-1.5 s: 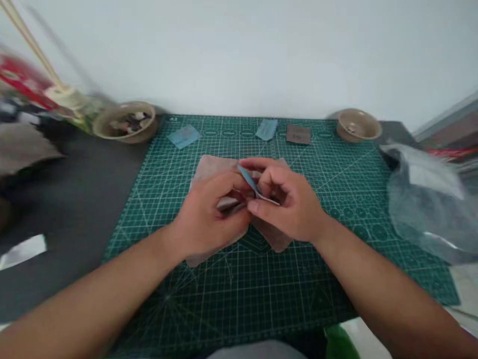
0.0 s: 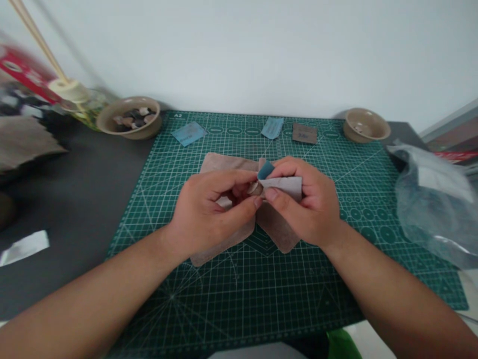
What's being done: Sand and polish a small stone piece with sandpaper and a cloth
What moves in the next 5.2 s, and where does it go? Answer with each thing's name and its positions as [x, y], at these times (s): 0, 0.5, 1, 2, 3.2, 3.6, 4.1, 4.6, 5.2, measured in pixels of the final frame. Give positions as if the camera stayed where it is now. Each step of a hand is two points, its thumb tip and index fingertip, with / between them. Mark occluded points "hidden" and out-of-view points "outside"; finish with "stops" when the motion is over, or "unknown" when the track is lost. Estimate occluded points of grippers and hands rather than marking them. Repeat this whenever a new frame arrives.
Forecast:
small beige stone: [255, 188] [254, 188] [255, 191] [250, 187] [249, 204] [253, 203] [257, 192] [255, 203] [254, 201]
folded blue and grey sandpaper: [279, 183] [275, 181] [273, 181] [268, 186] [307, 268] [302, 212] [278, 194] stops
pinkish-brown cloth: [245, 206] [245, 206] [245, 206] [245, 206] [252, 210] [253, 218] stops
left hand: [260, 198]/[264, 189] [262, 198]/[260, 192] [262, 200]/[260, 196] [256, 194]/[257, 189] [247, 211]/[254, 206] [254, 212]/[255, 205] [265, 205]/[259, 194] [263, 213]/[251, 209] [258, 206]/[254, 207]
right hand: [266, 192]/[269, 187] [265, 191]/[264, 190] [267, 188]/[260, 188] [266, 194]/[258, 195] [309, 279]/[315, 280] [293, 233]/[295, 224] [273, 186]/[270, 199] [272, 208]/[261, 186] [260, 208]/[252, 187]

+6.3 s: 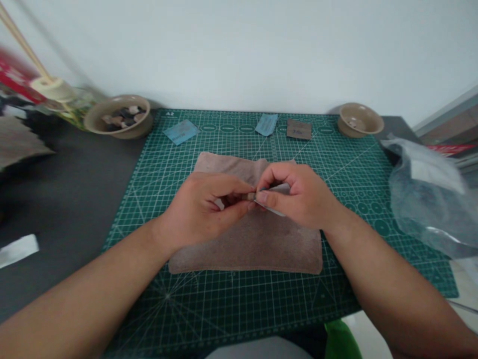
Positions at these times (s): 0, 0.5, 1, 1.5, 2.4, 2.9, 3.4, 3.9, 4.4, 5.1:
small beige stone: [250, 196] [250, 202] [250, 208] [250, 208] [249, 212] hidden hidden hidden hidden hidden
folded blue and grey sandpaper: [275, 195] [267, 198] [277, 199] [280, 198] [276, 203] [282, 206] [271, 205] [271, 204] [269, 204] [273, 201]
left hand: [252, 202]/[255, 201] [246, 203]/[240, 214] [254, 215]/[253, 215] [253, 213]/[250, 215] [254, 220]/[250, 223] unknown
right hand: [254, 199]/[260, 198] [253, 200]/[252, 199] [252, 208]/[256, 207] [252, 209]/[258, 207] [252, 214]/[257, 214] [251, 234]/[263, 222] [252, 214]/[256, 217] [252, 211]/[255, 209] stops

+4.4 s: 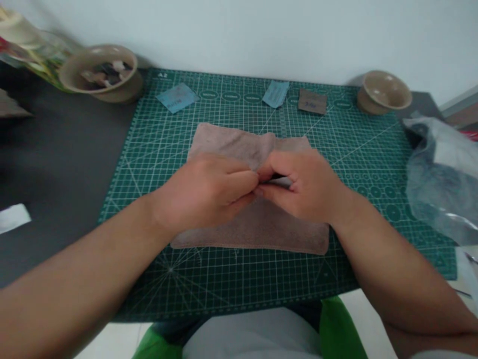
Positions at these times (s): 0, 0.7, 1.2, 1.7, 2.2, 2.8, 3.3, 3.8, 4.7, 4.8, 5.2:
folded blue and grey sandpaper: [279, 182] [282, 179] [279, 182] [279, 182] [279, 183] [279, 183] [289, 176] [296, 177] [278, 181] [283, 178] [283, 179]
left hand: [258, 190]/[248, 199] [259, 184]/[259, 191] [258, 186]/[258, 190] [257, 186]/[255, 193] [257, 187]/[253, 195] [256, 187]/[253, 195] [259, 190]/[255, 201] [267, 198]/[265, 197] [259, 187]/[254, 197] [261, 188]/[258, 197] [260, 191]/[257, 198]
right hand: [259, 188]/[262, 185] [259, 186]/[260, 183] [257, 187]/[260, 185] [258, 189]/[260, 186] [257, 189]/[260, 188] [257, 189]/[260, 188] [257, 194]/[267, 188] [267, 191]/[272, 189] [259, 191]/[261, 188] stops

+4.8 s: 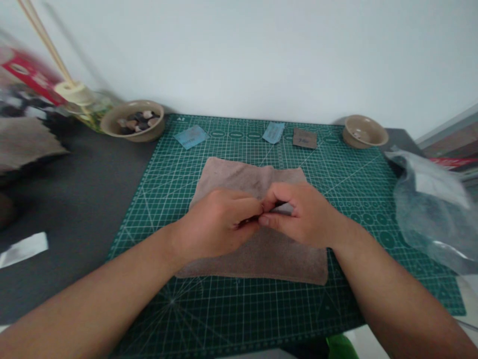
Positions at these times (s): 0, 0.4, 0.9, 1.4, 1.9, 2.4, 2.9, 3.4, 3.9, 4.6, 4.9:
folded blue and grey sandpaper: [282, 208] [281, 210] [289, 208] [293, 218] [285, 210] [285, 213] [284, 212] [287, 216] [288, 220] [278, 210] [282, 211]
left hand: [262, 218]/[259, 226] [261, 221]/[258, 227] [266, 225]/[260, 228] [271, 233]/[263, 232] [263, 225]/[250, 232] [263, 227]/[255, 233] [261, 226]/[248, 233] [267, 224]/[258, 229] [264, 226]/[261, 230] [258, 218]/[260, 222] [260, 220]/[258, 227]
right hand: [260, 221]/[263, 218] [258, 221]/[263, 218] [258, 228]/[270, 218] [261, 225]/[275, 226] [260, 221]/[266, 223] [260, 221]/[267, 224] [260, 221]/[265, 222] [257, 220]/[268, 217] [269, 223]/[272, 220] [264, 217]/[263, 217] [263, 221]/[265, 219]

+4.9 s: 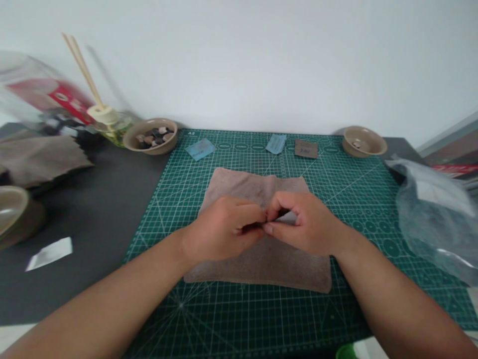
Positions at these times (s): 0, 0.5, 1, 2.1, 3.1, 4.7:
folded blue and grey sandpaper: [285, 218] [281, 221] [290, 222] [275, 222] [292, 228] [293, 231]
left hand: [265, 227]/[262, 233] [263, 226]/[259, 235] [266, 235]/[264, 242] [260, 226]/[258, 234] [268, 243]/[259, 244] [271, 237]/[258, 240]
right hand: [267, 228]/[269, 226] [266, 228]/[266, 227] [267, 236]/[274, 232] [262, 228]/[266, 227] [263, 243]/[276, 233] [257, 242]/[275, 231]

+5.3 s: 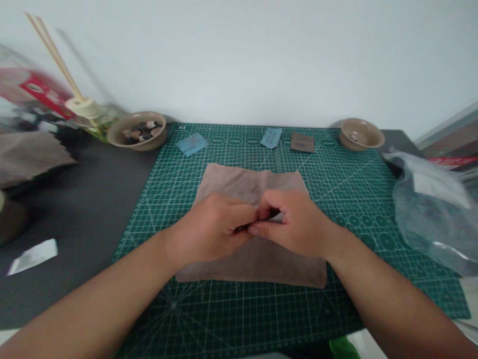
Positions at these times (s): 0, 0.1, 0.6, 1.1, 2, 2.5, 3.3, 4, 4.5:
small beige stone: hidden hidden hidden [253, 228] [252, 242] [252, 238] [252, 243] [253, 245] [254, 247]
folded blue and grey sandpaper: [275, 217] [268, 220] [269, 219] [292, 234] [304, 240] [305, 246] [303, 248] stops
left hand: [257, 227]/[248, 237] [256, 224]/[249, 236] [252, 224]/[247, 236] [258, 237]/[258, 231] [261, 254]/[278, 237] [263, 254]/[277, 241] [261, 257]/[277, 246] [263, 258]/[276, 247] [261, 258]/[273, 250]
right hand: [249, 230]/[262, 226] [251, 228]/[261, 225] [249, 225]/[263, 222] [262, 223]/[276, 219] [282, 234]/[288, 223] [278, 244]/[279, 226] [276, 251]/[275, 228] [275, 253]/[277, 231] [272, 255]/[277, 231]

